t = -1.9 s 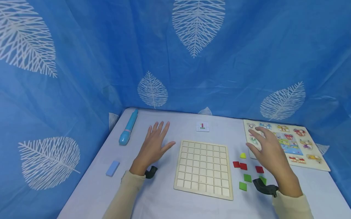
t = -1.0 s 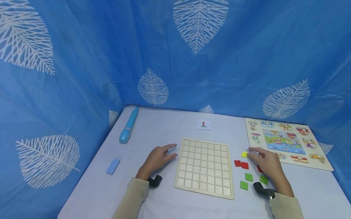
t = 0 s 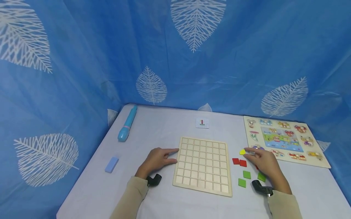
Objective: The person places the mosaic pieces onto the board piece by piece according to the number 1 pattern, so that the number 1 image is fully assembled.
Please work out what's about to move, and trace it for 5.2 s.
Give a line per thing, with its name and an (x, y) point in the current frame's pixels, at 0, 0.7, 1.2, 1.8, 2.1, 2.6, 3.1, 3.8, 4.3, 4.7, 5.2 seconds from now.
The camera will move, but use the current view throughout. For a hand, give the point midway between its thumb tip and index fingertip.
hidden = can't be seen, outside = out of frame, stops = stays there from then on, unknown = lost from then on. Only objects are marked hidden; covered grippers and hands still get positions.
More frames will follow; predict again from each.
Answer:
yellow square mosaic tile: (243, 152) (243, 152) (243, 152) (239, 150) (232, 150) (220, 146) (208, 145) (198, 147) stops
right hand: (246, 153) (246, 153) (246, 153) (242, 151) (235, 150) (223, 147) (211, 146) (200, 147) (199, 148) (199, 149) (202, 148)

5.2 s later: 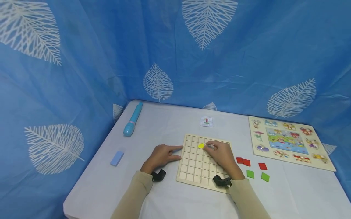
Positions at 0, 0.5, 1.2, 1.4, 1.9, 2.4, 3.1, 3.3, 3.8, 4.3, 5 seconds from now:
red square mosaic tile: (240, 160) (240, 160) (240, 160) (239, 160) (239, 160) (240, 160) (240, 156) (239, 154) (230, 147) (218, 145) (208, 146)
right hand: (206, 146) (237, 145) (245, 159) (244, 159) (243, 161) (243, 161) (243, 158) (243, 156) (234, 150) (222, 146) (210, 147)

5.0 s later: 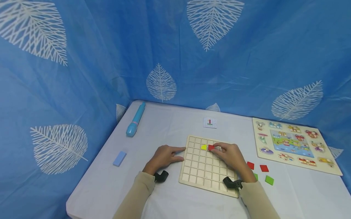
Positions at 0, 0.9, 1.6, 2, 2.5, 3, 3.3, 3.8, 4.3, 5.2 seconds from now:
right hand: (213, 149) (213, 149) (213, 150) (219, 152) (241, 160) (254, 167) (259, 168) (256, 167) stops

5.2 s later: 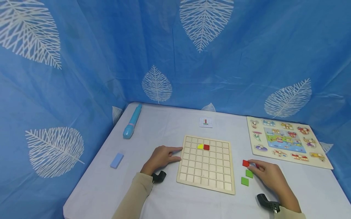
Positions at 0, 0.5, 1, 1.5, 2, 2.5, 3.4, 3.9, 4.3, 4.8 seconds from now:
red square mosaic tile: (246, 163) (245, 160) (240, 156) (230, 154) (215, 154) (207, 152) stops
right hand: (250, 165) (250, 163) (243, 157) (234, 155) (219, 156) (211, 154) (209, 155) (209, 154) (209, 154) (226, 148)

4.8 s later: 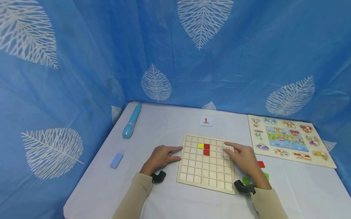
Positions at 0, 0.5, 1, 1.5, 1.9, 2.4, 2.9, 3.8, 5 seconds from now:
red square mosaic tile: (261, 164) (261, 164) (261, 164) (260, 164) (260, 164) (260, 164) (257, 161) (232, 159) (210, 158)
right hand: (226, 147) (248, 151) (263, 163) (264, 165) (263, 165) (263, 165) (258, 163) (234, 160) (211, 160)

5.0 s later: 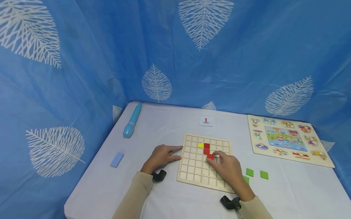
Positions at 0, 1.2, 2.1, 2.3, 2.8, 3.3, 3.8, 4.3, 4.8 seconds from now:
right hand: (211, 159) (207, 159) (221, 157) (227, 159) (242, 167) (253, 171) (255, 173) stops

